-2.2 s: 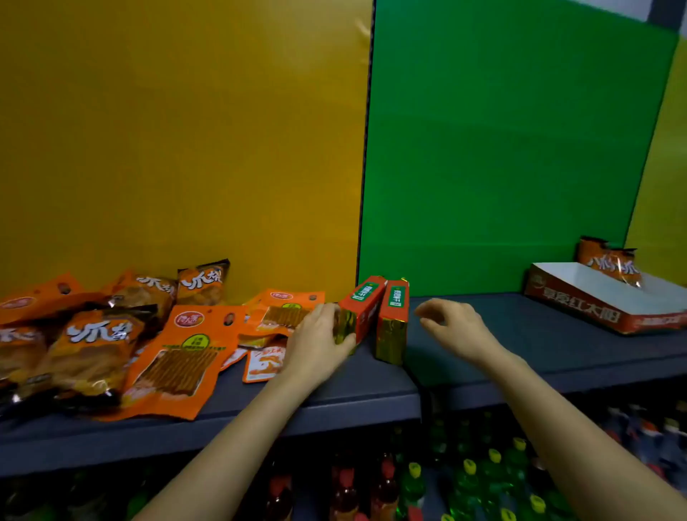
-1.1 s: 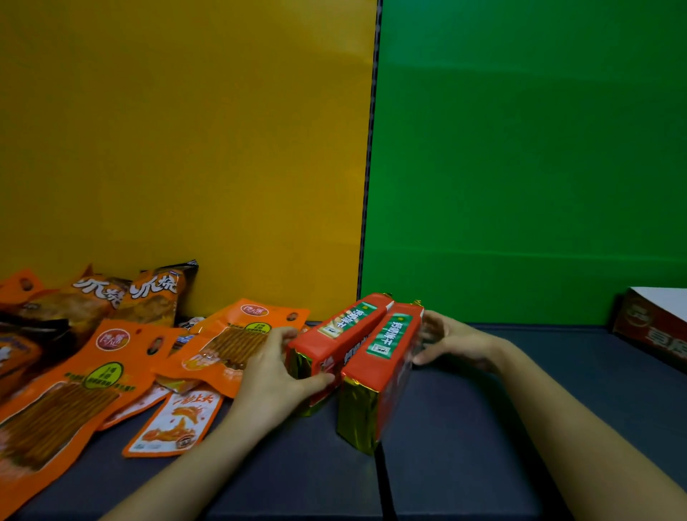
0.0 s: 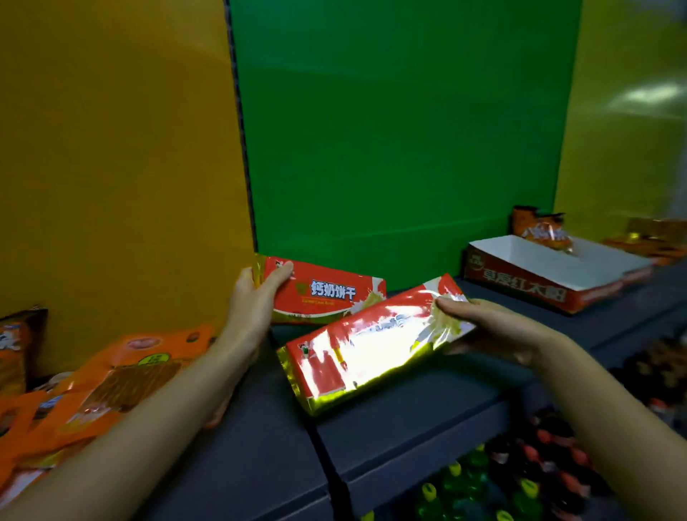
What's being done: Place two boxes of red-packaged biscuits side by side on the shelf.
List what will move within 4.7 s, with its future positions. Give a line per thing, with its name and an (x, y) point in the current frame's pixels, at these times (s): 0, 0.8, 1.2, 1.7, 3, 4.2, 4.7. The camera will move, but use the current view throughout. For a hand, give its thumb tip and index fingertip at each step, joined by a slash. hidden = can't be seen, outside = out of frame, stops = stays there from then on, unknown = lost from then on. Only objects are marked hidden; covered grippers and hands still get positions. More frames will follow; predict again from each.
red biscuit pack: (320, 292) outside outside outside outside outside outside
red biscuit pack: (376, 342) outside outside outside outside outside outside
left hand: (289, 260)/(282, 263) outside outside outside outside outside outside/(684, 221)
right hand: (436, 304)/(423, 318) outside outside outside outside outside outside

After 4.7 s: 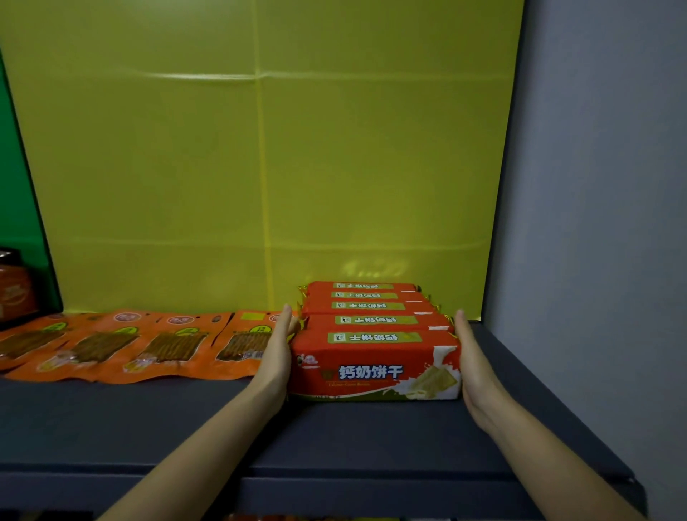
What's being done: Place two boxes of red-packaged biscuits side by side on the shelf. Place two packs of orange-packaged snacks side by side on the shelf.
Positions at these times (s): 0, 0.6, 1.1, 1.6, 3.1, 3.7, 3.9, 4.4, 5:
red biscuit pack: (374, 321) (353, 335) stops
red biscuit pack: (374, 365) (351, 365) stops
left hand: (292, 302)/(302, 312) (273, 301)/(282, 303) (7, 445)/(7, 461) outside outside outside outside outside outside
right hand: (455, 312)/(418, 335) (440, 304)/(449, 285) (98, 430)/(79, 413) outside outside outside outside outside outside

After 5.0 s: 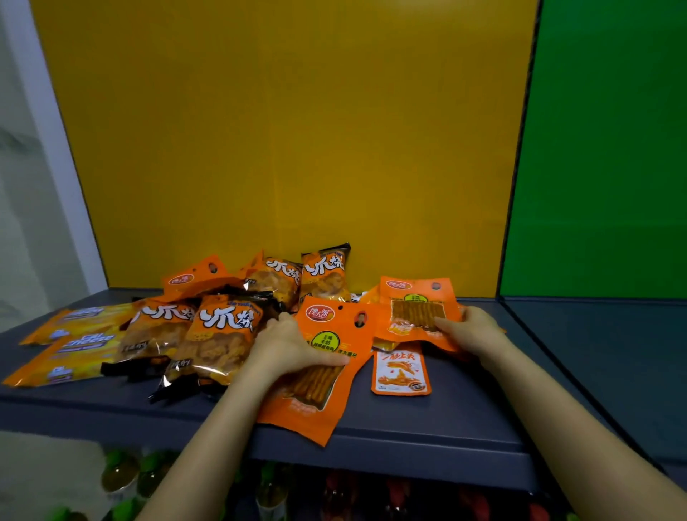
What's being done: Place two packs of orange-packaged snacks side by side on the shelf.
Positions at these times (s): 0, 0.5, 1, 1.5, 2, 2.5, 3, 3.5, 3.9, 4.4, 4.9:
orange spicy strip snack pack: (317, 367) (334, 378) (476, 336) outside outside outside outside outside outside outside outside
orange spicy strip snack pack: (416, 313) (438, 296) (639, 298) outside hidden hidden outside outside outside outside outside
left hand: (347, 357)/(287, 316) (325, 335)/(326, 331) (454, 282)/(447, 265) outside outside outside outside outside outside outside outside
right hand: (435, 315)/(439, 318) (462, 306)/(463, 301) outside/(685, 309) outside unknown

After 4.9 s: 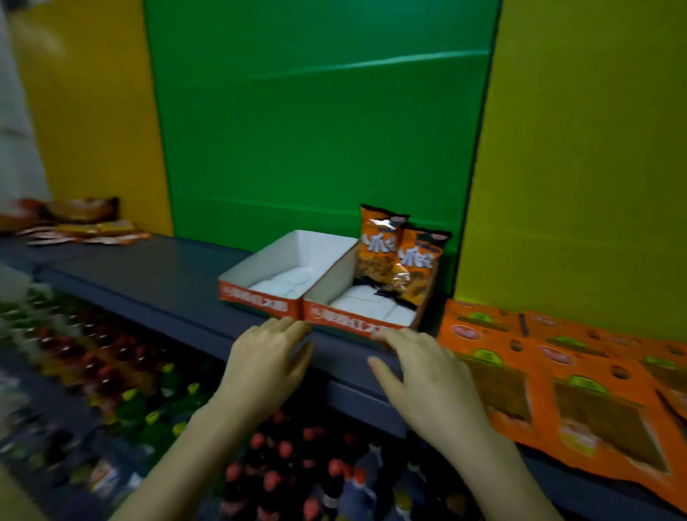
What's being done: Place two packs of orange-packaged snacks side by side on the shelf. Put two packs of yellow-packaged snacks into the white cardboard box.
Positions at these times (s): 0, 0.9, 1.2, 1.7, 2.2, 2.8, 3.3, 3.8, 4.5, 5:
yellow Cal Cheese wafer pack: hidden (78, 229) (78, 229) (78, 229) (78, 229) (80, 229) (78, 235) (75, 236) (53, 231) (58, 216)
yellow Cal Cheese wafer pack: hidden (121, 228) (121, 228) (121, 228) (121, 228) (121, 227) (135, 232) (132, 228) (126, 218) (105, 224)
left hand: (311, 345)/(301, 351) outside outside outside (34, 213)/(41, 215) (68, 221)/(73, 221) (64, 227)/(74, 229) (62, 227)/(74, 223) (27, 221)/(61, 229) (40, 207)/(64, 210)
right hand: (368, 345)/(366, 321) outside outside (12, 235)/(25, 229) (44, 224)/(58, 221) (98, 225)/(103, 234) (107, 220)/(128, 229) (113, 221)/(110, 222) (96, 215)/(106, 218) (75, 221)/(82, 224)

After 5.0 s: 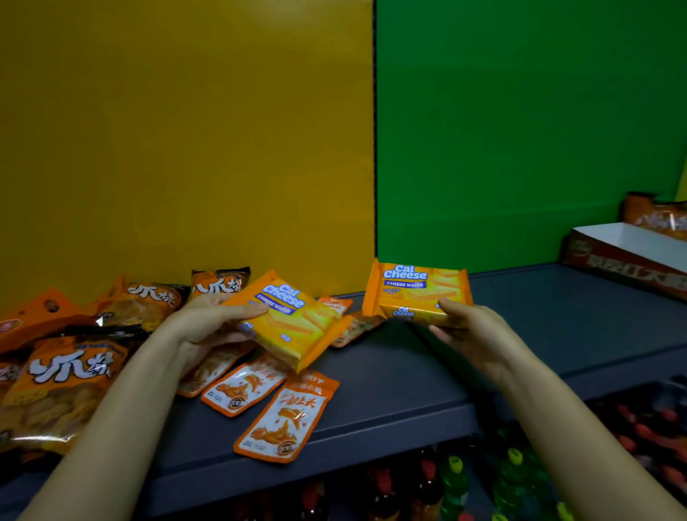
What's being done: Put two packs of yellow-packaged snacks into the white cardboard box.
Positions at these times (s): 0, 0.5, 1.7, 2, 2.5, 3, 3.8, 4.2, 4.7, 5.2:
yellow Cal Cheese wafer pack: (288, 319) (477, 284) (683, 238) (668, 229) (631, 230) (606, 236) (601, 239) (592, 244) (588, 249) (588, 249)
yellow Cal Cheese wafer pack: (418, 293) (646, 296) outside outside outside (659, 223) (657, 223) (647, 228) (629, 237) (623, 243)
left hand: (279, 311)/(270, 304) (459, 283)/(454, 284) (676, 239)/(676, 237) (666, 232)/(671, 224) (635, 232)/(620, 224) (610, 242)/(594, 232) (601, 240)/(590, 231) (594, 228)/(573, 231) (581, 226)/(574, 227) (581, 231)/(571, 229)
right hand: (433, 300)/(429, 301) (686, 306)/(679, 307) outside outside outside (686, 216)/(670, 214) (678, 219)/(668, 212) (667, 224)/(660, 216) (647, 233)/(640, 216) (632, 235)/(620, 221)

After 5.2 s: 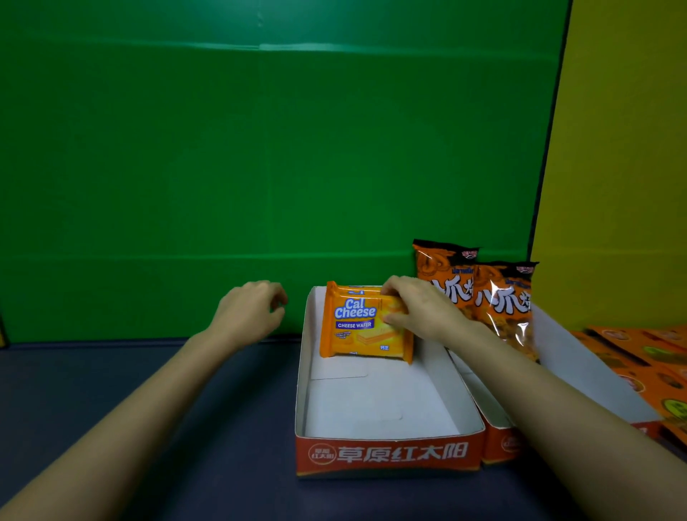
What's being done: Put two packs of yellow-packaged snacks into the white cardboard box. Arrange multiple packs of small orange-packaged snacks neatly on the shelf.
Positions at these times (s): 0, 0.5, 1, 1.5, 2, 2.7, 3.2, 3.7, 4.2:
left hand: (280, 298)/(286, 292) (244, 321)/(242, 312) outside unknown
right hand: (381, 314)/(381, 287) (346, 304)/(341, 285) (83, 425)/(80, 392) outside outside outside outside outside outside

